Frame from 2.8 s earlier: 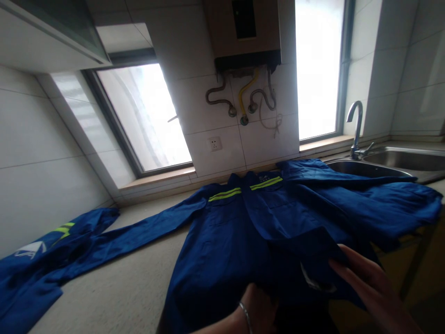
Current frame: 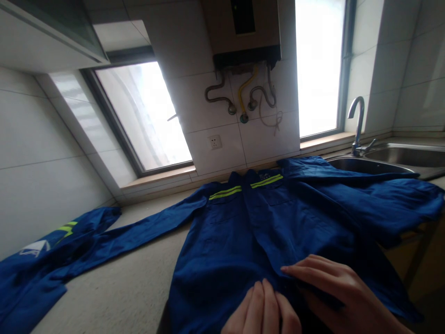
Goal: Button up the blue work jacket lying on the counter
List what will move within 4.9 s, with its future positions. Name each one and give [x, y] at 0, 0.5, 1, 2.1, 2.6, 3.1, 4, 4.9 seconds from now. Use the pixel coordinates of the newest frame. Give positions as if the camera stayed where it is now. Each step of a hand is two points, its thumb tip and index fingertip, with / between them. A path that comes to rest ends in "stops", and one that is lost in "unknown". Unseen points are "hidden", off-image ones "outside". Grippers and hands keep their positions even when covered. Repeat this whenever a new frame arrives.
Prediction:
right hand: [307, 283]/[283, 273] [310, 294]/[287, 274] [301, 297]/[295, 297] unknown

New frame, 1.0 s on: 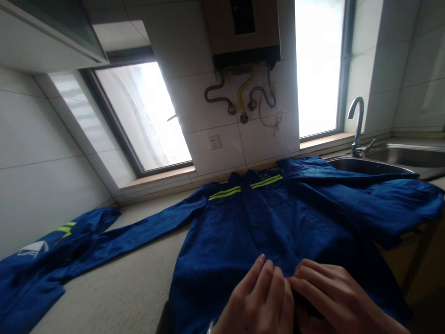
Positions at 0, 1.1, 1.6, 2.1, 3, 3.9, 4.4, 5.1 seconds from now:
blue work jacket with yellow stripes: [259, 237] hidden hidden [256, 233] [254, 231] stops

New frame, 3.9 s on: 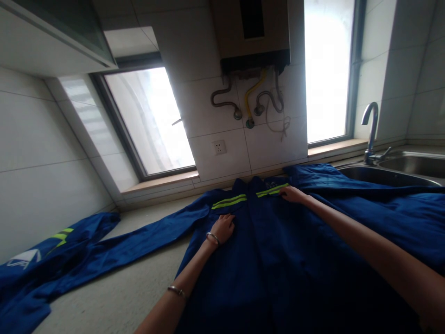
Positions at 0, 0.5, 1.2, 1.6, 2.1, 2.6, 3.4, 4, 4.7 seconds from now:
left hand: [233, 223]/[236, 216] [230, 218]/[236, 215] [293, 211]/[287, 201] [294, 211]/[286, 201] [294, 211]/[287, 201] [294, 212]/[288, 201] [220, 219]/[230, 211] [223, 216]/[231, 212] [221, 219]/[230, 215]

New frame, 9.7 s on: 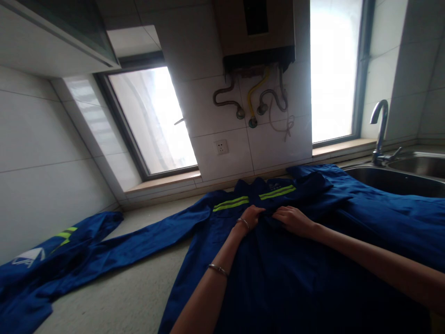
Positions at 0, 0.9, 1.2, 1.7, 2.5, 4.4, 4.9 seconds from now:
left hand: [257, 215]/[266, 210] [271, 219]/[272, 218] [272, 218]/[273, 217] [274, 219]/[274, 217] [272, 219]/[276, 218] [251, 210]/[252, 211] [250, 210]/[252, 210]

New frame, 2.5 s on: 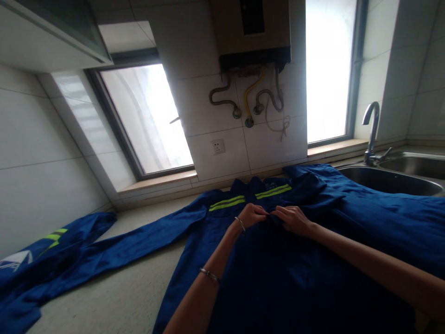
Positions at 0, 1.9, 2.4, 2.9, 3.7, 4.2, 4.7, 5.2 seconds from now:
left hand: [268, 218]/[271, 217] [247, 210]/[248, 210] stops

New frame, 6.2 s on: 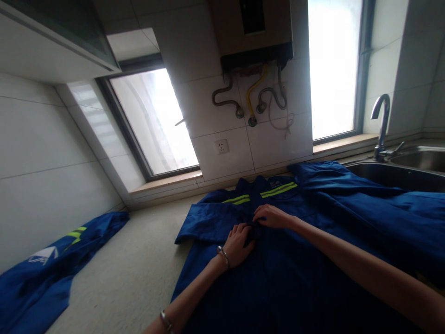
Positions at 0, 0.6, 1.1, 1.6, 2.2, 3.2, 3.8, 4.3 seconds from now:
left hand: [253, 242]/[254, 228] [252, 239]/[254, 225] [249, 236]/[254, 227] [251, 227]/[252, 225] [249, 225]/[252, 223] [250, 230]/[253, 227] [253, 235]/[254, 231] [252, 234]/[254, 232]
right hand: [259, 221]/[253, 222] [260, 222]/[254, 222] [264, 234]/[254, 225] [257, 226]/[250, 221] [254, 224]/[253, 223] [256, 227]/[257, 226] [258, 231]/[258, 227] [258, 230]/[259, 230]

